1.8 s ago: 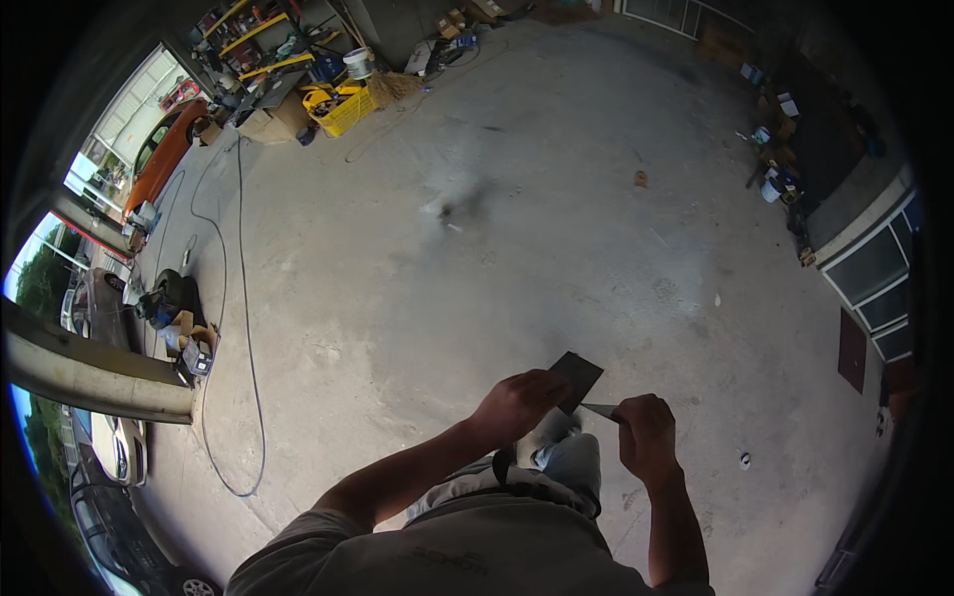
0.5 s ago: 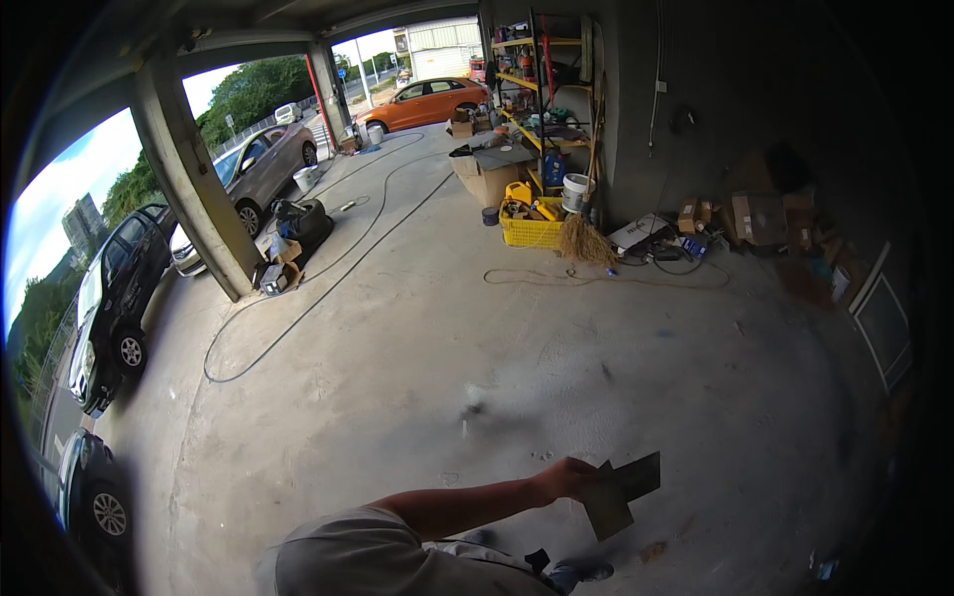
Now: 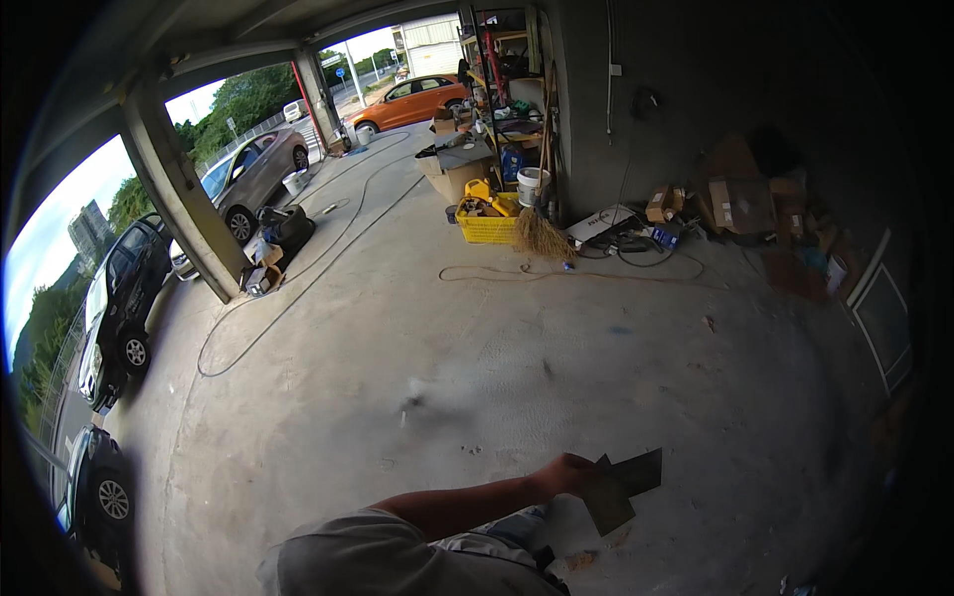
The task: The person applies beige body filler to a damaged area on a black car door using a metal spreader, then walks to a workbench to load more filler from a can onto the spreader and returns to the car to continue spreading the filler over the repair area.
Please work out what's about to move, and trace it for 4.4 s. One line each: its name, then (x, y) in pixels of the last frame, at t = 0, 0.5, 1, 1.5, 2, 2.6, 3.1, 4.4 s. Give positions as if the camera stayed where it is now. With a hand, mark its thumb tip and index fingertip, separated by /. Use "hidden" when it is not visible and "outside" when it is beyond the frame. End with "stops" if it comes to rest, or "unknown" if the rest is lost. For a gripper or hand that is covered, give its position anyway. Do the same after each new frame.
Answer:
yellowish metal spreader: (605, 498) (760, 462) (843, 507) hidden hidden hidden hidden hidden
dark steel spreader: (638, 472) (782, 448) (852, 512) hidden hidden hidden hidden (796, 593)
left hand: (597, 473)/(600, 474) (758, 441)/(757, 446) (853, 485)/(848, 493) unknown
right hand: (605, 559)/(599, 567) outside outside (826, 560)/(824, 561) unknown

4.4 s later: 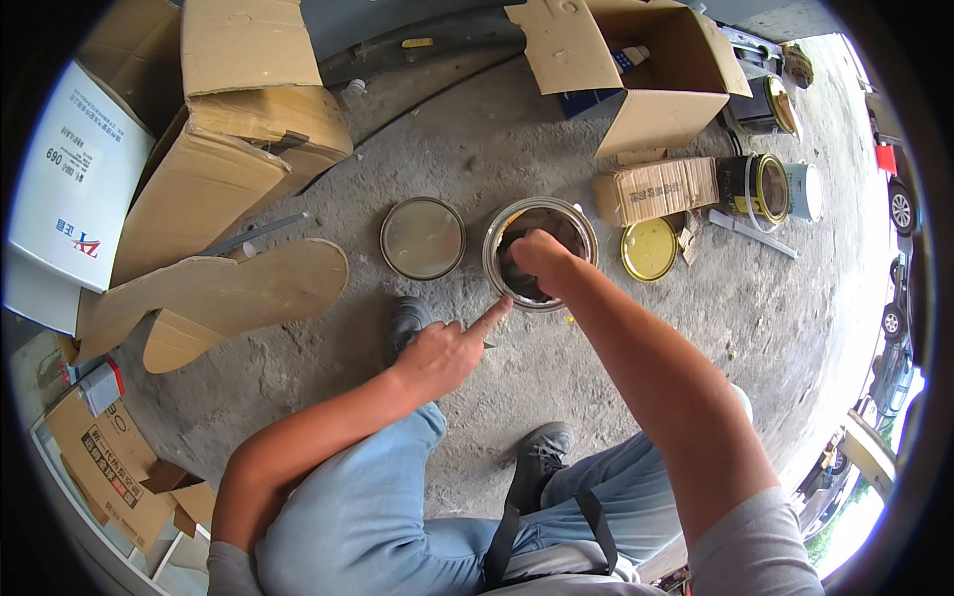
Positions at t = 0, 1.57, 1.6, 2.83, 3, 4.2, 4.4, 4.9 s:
yellowish metal spreader: hidden (500, 353) (495, 356) (517, 354) (507, 346) (484, 326) (491, 336) (506, 387)
dark steel spreader: (517, 262) (597, 387) (594, 393) (681, 276) (616, 329) (651, 335) (610, 336) (613, 404)
left hand: (465, 349)/(464, 343) (448, 329)/(466, 323) (446, 338)/(468, 327) (427, 338)/(450, 310) (419, 317)/(441, 291) (388, 301)/(412, 278) (399, 307)/(426, 282) (447, 356)/(475, 332)
right hand: (518, 261)/(518, 265) (634, 413)/(619, 410) (634, 419)/(618, 420) (702, 349)/(699, 295) (663, 398)/(660, 356) (681, 372)/(681, 341) (627, 378)/(617, 363) (627, 370)/(577, 344)

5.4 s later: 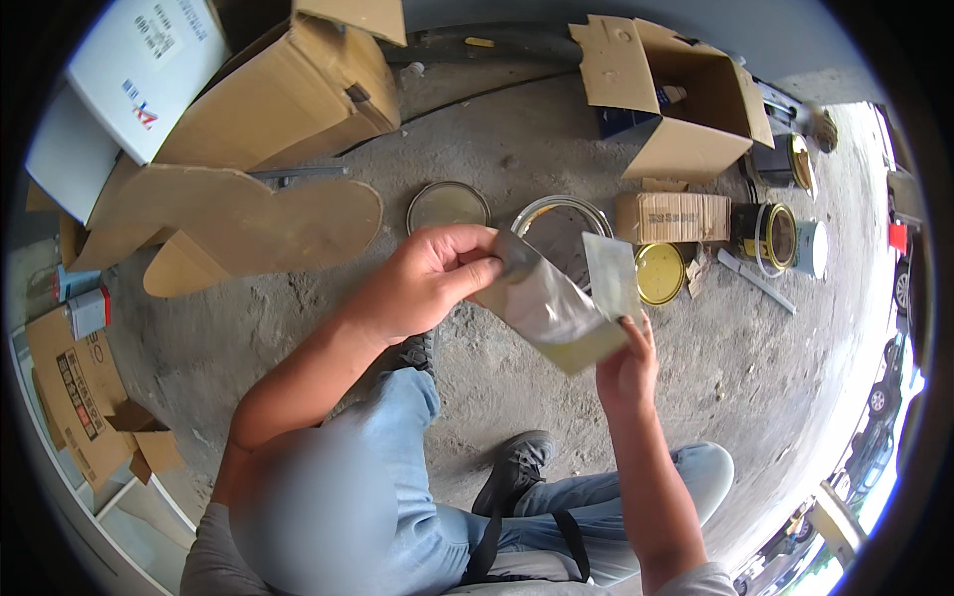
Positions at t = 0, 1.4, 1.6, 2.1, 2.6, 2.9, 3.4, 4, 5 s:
yellowish metal spreader: (552, 304) (540, 283) (539, 284) (539, 283) (538, 283) (538, 283) (540, 292) (516, 342) (521, 336)
dark steel spreader: (611, 277) (593, 272) (591, 270) (591, 269) (591, 269) (591, 268) (592, 274) (593, 264) (544, 263)
white hardener tube: hidden (540, 356) (529, 364) (528, 350) (526, 347) (525, 349) (628, 368) hidden hidden
left hand: (495, 274)/(514, 268) (547, 340)/(544, 338) (538, 340)/(538, 345) (523, 330)/(519, 325) (525, 316)/(515, 318) (527, 317)/(517, 315) (488, 262)/(479, 266) (488, 317)/(497, 314) (502, 307)/(511, 304)
right hand: (625, 320)/(627, 304) (556, 338)/(548, 342) (547, 334)/(538, 325) (538, 330)/(544, 335) (537, 317)/(543, 324) (537, 318)/(545, 327) (630, 356)/(636, 333) (617, 272)/(614, 267) (532, 235)/(530, 234)

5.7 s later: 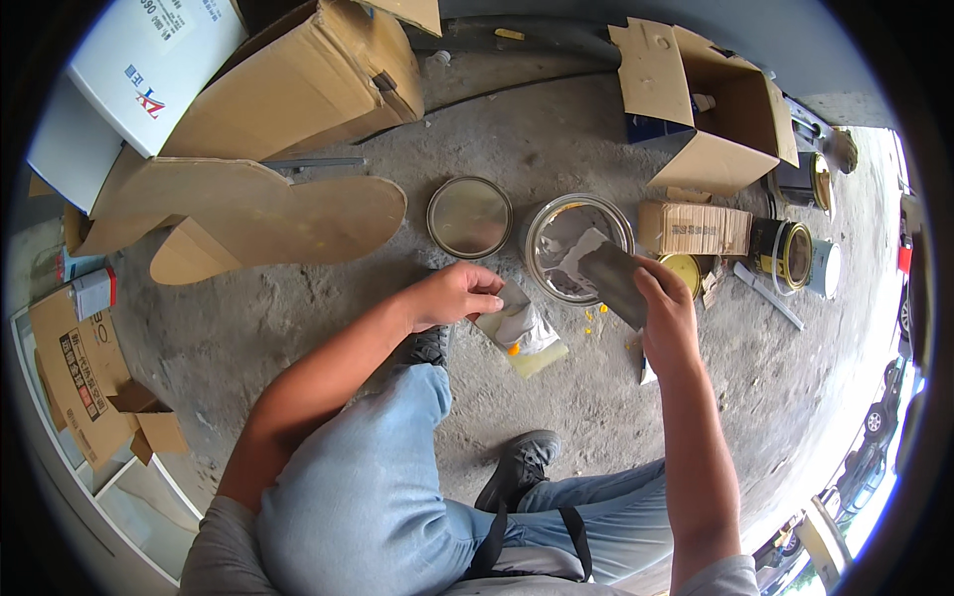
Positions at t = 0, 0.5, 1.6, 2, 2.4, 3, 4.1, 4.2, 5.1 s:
yellowish metal spreader: (522, 331) (618, 295) hidden hidden hidden hidden hidden hidden hidden
dark steel spreader: (611, 280) (775, 296) hidden hidden hidden hidden hidden hidden hidden
left hand: (499, 307)/(513, 299) (560, 249)/(583, 229) unknown
right hand: (640, 270)/(628, 260) (796, 377)/(807, 365) unknown

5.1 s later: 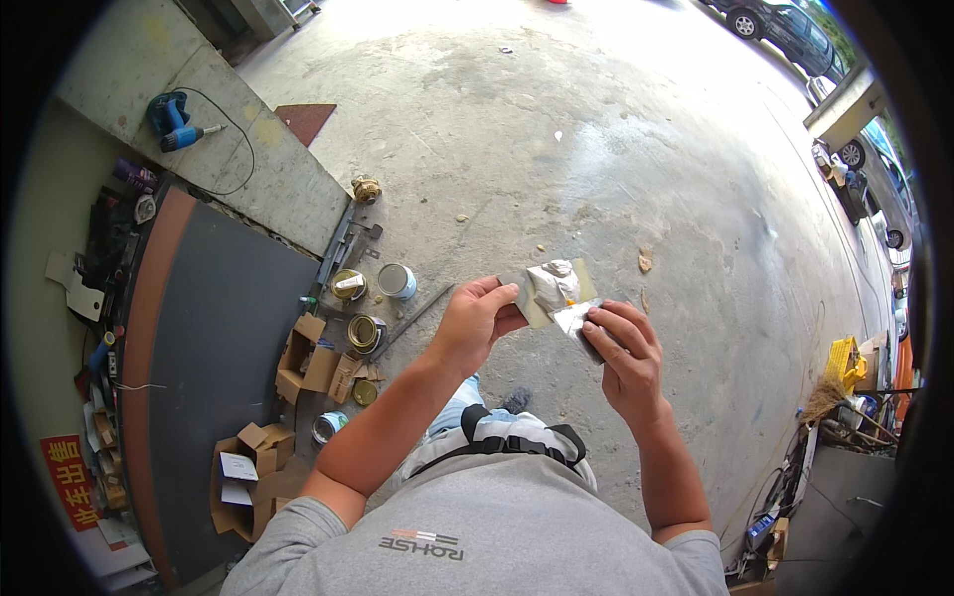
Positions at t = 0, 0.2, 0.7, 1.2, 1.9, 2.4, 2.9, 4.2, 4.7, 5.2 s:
yellowish metal spreader: (556, 289) (548, 282) (540, 268) (550, 294) (564, 332) (544, 304) (521, 276) (543, 289) (551, 324) (472, 169)
dark steel spreader: (581, 325) (560, 335) (605, 299) (589, 297) (607, 277) (636, 293) (567, 293) (570, 302) (602, 251) (566, 193)
left hand: (514, 286)/(528, 284) (502, 281)/(518, 276) (502, 275)/(515, 261) (526, 299)/(540, 280) (528, 318)/(539, 310) (508, 299)/(516, 286) (496, 283)/(510, 273) (518, 305)/(531, 284) (519, 311)/(529, 300) (437, 173)/(446, 168)
right hand: (601, 342)/(585, 327) (584, 344)/(565, 330) (619, 303)/(609, 278) (606, 288)/(594, 273) (630, 283)/(618, 269) (642, 308)/(630, 294) (574, 326)/(556, 306) (589, 291)/(579, 280) (631, 250)/(621, 229) (577, 178)/(562, 176)

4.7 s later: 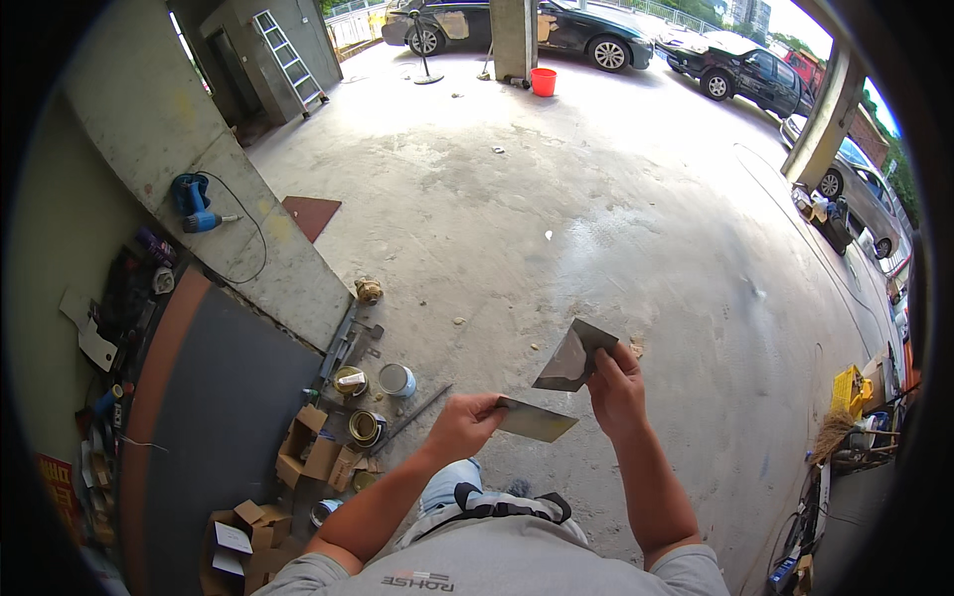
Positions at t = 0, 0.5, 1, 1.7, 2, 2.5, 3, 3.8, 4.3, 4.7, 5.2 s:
yellowish metal spreader: (534, 420) (464, 288) (455, 202) (551, 125) (550, 107) (529, 74) (563, 72) (572, 37) (568, 30) (593, 33) (604, 35)
dark steel spreader: (574, 356) (546, 304) (469, 222) (593, 138) (575, 115) (540, 78) (572, 63) (579, 40) (574, 34) (604, 37) (616, 34)
left hand: (505, 411)/(514, 401) (433, 292)/(441, 286) (432, 206)/(441, 203) (533, 124)/(538, 124) (538, 108)/(544, 106) (525, 79)/(528, 72) (552, 69)/(554, 69) (565, 36)/(568, 37) (560, 29)/(562, 30) (588, 32)/(591, 32) (605, 36)/(608, 35)
right hand: (599, 353)/(589, 336) (555, 290)/(542, 288) (485, 232)/(466, 220) (602, 133)/(594, 130) (581, 113)/(577, 110) (546, 74)/(542, 72) (577, 66)/(571, 61) (580, 43)/(575, 38) (578, 36)/(575, 32) (607, 37)/(605, 36) (621, 34)/(620, 33)

